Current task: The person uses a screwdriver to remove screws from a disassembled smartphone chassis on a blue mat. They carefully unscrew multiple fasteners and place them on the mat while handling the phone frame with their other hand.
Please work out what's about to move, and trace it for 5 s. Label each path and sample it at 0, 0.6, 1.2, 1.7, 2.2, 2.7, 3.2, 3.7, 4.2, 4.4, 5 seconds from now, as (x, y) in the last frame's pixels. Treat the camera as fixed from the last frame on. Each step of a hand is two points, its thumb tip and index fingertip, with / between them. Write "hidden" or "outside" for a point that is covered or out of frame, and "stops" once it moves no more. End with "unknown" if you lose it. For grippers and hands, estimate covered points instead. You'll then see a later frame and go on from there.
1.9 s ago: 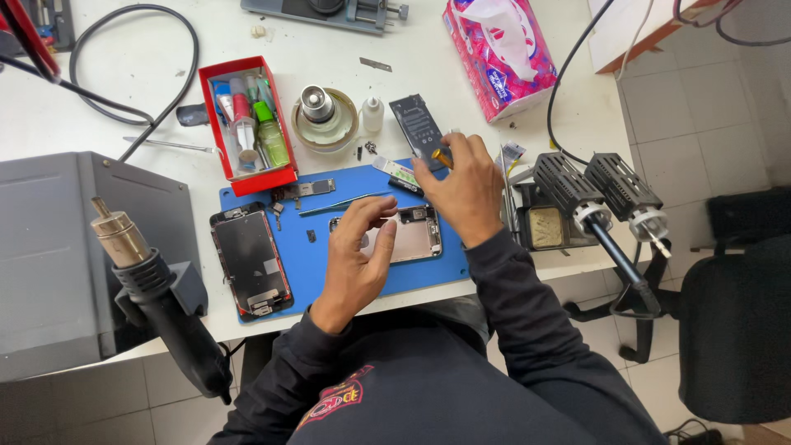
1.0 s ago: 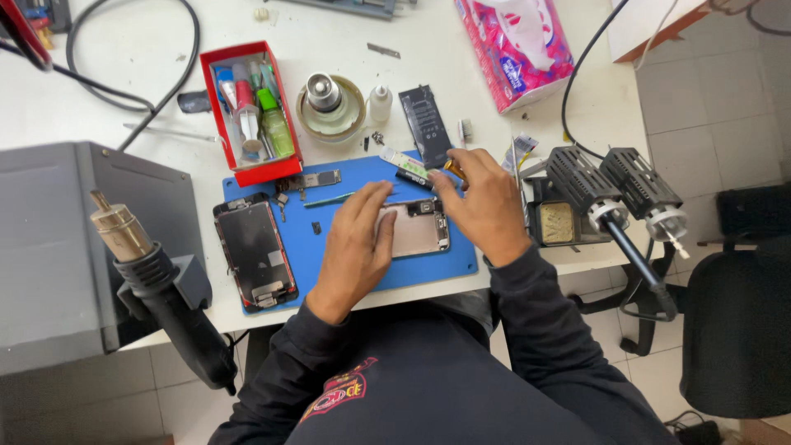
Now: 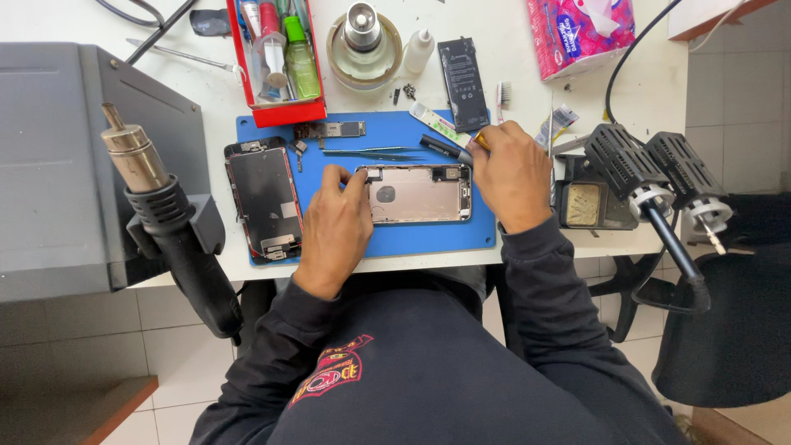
gold precision screwdriver: (481, 141) (528, 153) (525, 182) (459, 146) (426, 133) (436, 173) (441, 179) (441, 176) (474, 169) (467, 167) (453, 159)
smartphone chassis: (412, 194) (416, 194) (422, 198) (412, 196) (403, 204) (401, 203) (403, 201) (400, 201) (395, 190) (387, 195) (380, 197)
flat white packet with green label: (440, 125) (511, 115) (534, 153) (512, 151) (489, 148) stops
black and grey screwdriver: (455, 152) (455, 152) (455, 152) (442, 144) (404, 128) stops
left hand: (361, 191)/(365, 177) (434, 186)/(430, 165) (427, 194)/(430, 172) (360, 192)/(349, 175) (348, 203)/(341, 181) (345, 200)/(346, 174) (340, 193)/(347, 169) (334, 191)/(340, 162) (320, 192)/(321, 156) (311, 200)/(312, 162) (347, 192)/(321, 164)
right hand: (473, 146)/(480, 144) (508, 159)/(512, 143) (518, 183)/(520, 174) (458, 153)/(459, 146) (426, 140)/(427, 129) (429, 200)/(430, 167) (427, 187)/(428, 174) (429, 187)/(426, 171) (453, 172)/(451, 151) (451, 171)/(447, 156) (438, 165)/(430, 166)

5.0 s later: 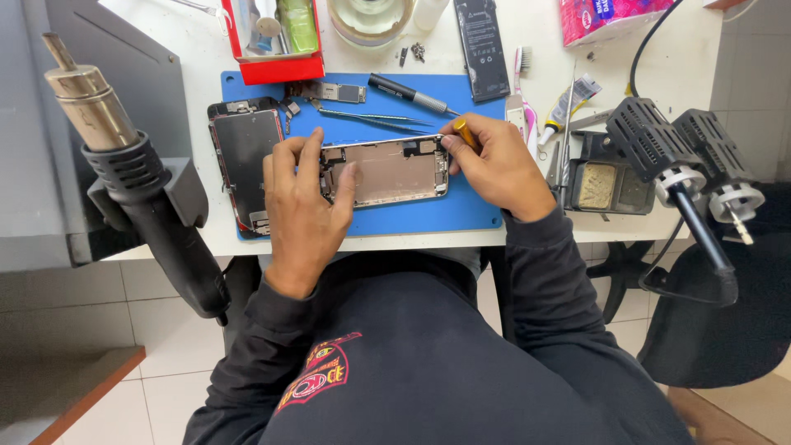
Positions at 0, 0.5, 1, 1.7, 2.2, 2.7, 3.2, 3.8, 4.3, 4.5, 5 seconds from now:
gold precision screwdriver: (465, 132) (473, 112) (469, 127) (467, 131) (467, 130) (454, 135) (449, 135) (450, 136) (446, 138) (448, 136) (453, 133)
smartphone chassis: (384, 172) (382, 174) (375, 182) stops
left hand: (349, 164)/(321, 132) (404, 209)/(387, 144) (410, 218)/(384, 145) (405, 216)/(388, 147) (406, 214)/(383, 148) stops
right hand: (448, 139)/(439, 140) (463, 117)/(446, 112) (470, 117)/(479, 102) (466, 125)/(477, 111) (468, 124)/(478, 110) (425, 138)/(452, 112) (436, 138)/(441, 114) (438, 140)/(441, 112) (436, 143)/(438, 120) (436, 143)/(448, 108) (446, 138)/(448, 108)

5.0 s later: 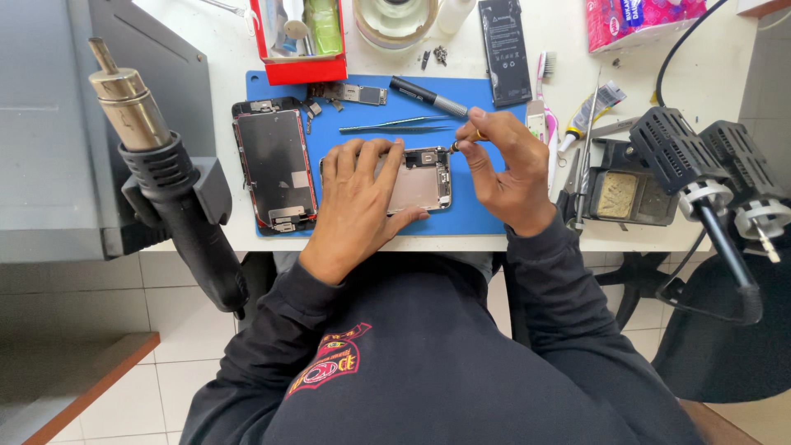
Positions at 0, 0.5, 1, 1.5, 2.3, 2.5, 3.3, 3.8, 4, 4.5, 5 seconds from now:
gold precision screwdriver: (473, 136) (473, 133) (473, 134) (483, 128) (496, 109) (491, 107) (491, 104) (501, 104) (488, 122) (475, 137) (461, 145)
left hand: (424, 212)/(400, 145) (423, 214)/(401, 144) (424, 213)/(402, 146) (420, 211)/(402, 144) (423, 160)/(416, 155) (433, 156)/(425, 157) (399, 101)/(398, 106) (387, 116)/(385, 105) (401, 149)/(397, 140) (420, 173)/(412, 150) (420, 171)/(412, 150)
right hand: (466, 140)/(470, 111) (468, 139)/(476, 102) (464, 140)/(476, 105) (478, 134)/(497, 91) (507, 97)/(542, 57) (499, 97)/(533, 57) (491, 98)/(532, 57) (502, 96)/(545, 54) (484, 121)/(521, 82) (469, 138)/(489, 105) (449, 150)/(464, 129)

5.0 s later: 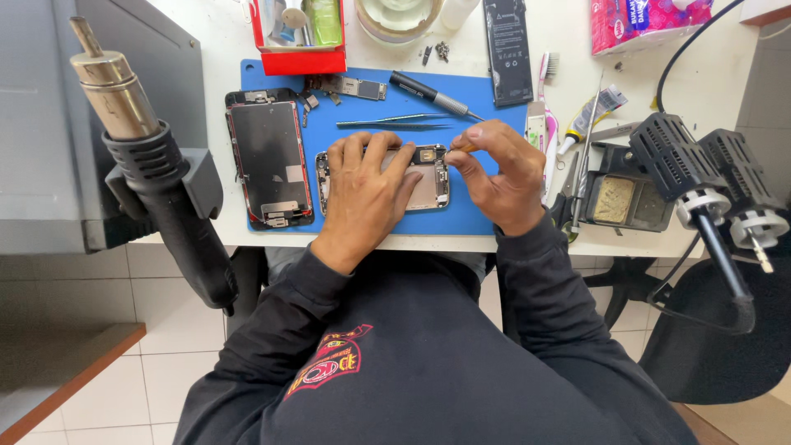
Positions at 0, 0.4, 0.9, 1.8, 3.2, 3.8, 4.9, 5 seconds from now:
gold precision screwdriver: (462, 146) (459, 152) (463, 149) (464, 148) (477, 142) (502, 125) stops
left hand: (418, 170)/(411, 149) (419, 173)/(411, 150) (416, 175)/(410, 145) (418, 177)/(410, 139) (417, 176)/(409, 137) (421, 167)/(414, 152) (401, 101)/(402, 102) (398, 103)/(400, 103)
right hand: (449, 151)/(466, 130) (447, 157)/(455, 134) (462, 151)/(466, 126) (460, 154)/(464, 125) (464, 152)/(497, 105) (499, 122)/(546, 77) (502, 123)/(555, 80) (502, 124)/(554, 81)

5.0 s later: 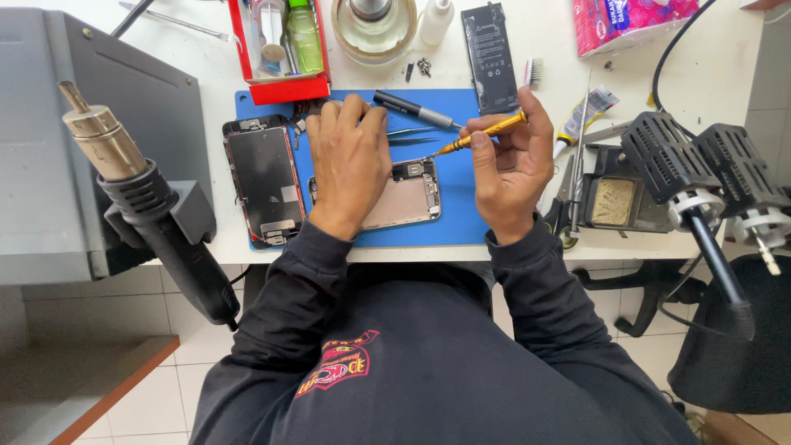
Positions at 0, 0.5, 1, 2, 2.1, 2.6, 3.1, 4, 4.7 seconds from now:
gold precision screwdriver: (483, 133) (483, 136) (486, 135) (476, 146) (471, 148) (456, 167) (437, 170) stops
left hand: (380, 120)/(383, 119) (380, 143)/(390, 134) (375, 145)/(387, 132) (394, 165)/(403, 148) (400, 179)/(409, 164) (403, 186)/(400, 166) (402, 184)/(399, 165) (403, 185)/(396, 164) (400, 179)/(397, 168)
right hand: (480, 134)/(526, 89) (482, 134)/(527, 91) (484, 134)/(530, 90) (469, 148)/(505, 107) (465, 148)/(495, 111) (449, 165)/(458, 145) (434, 170)/(434, 153) (432, 175)/(432, 147) (438, 168)/(434, 134)

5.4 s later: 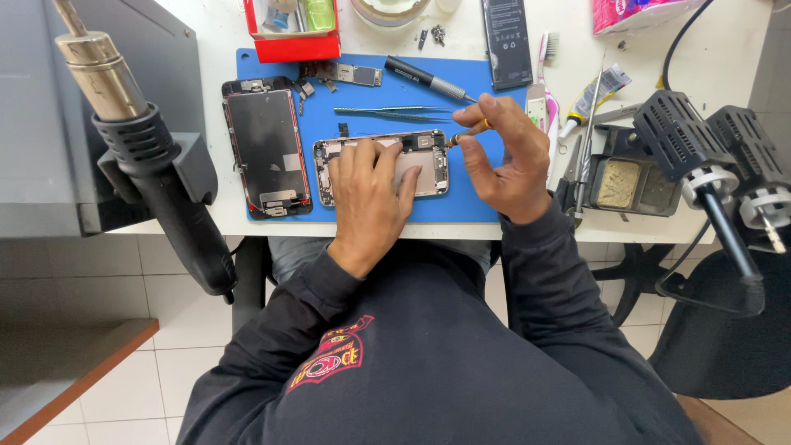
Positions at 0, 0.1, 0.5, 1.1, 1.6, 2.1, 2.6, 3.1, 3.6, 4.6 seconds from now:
gold precision screwdriver: (473, 130) (472, 131) (472, 125) (471, 127) (471, 125) (485, 121) (477, 108) (499, 87) (500, 93) (455, 113)
left hand: (417, 166)/(399, 149) (418, 167)/(401, 150) (417, 167)/(405, 150) (415, 170)/(404, 147) (417, 171)/(401, 151) (418, 169)/(404, 151) (420, 147)/(414, 151) (397, 92)/(393, 96) (381, 92)/(390, 76) (403, 149)/(398, 154)
right hand: (466, 135)/(482, 92) (466, 136)/(479, 97) (461, 137)/(482, 93) (461, 138)/(484, 87) (456, 138)/(481, 92) (474, 125)/(518, 76) (466, 110)/(521, 58) (492, 86)/(549, 41) (495, 89)/(551, 45) (445, 117)/(481, 70)

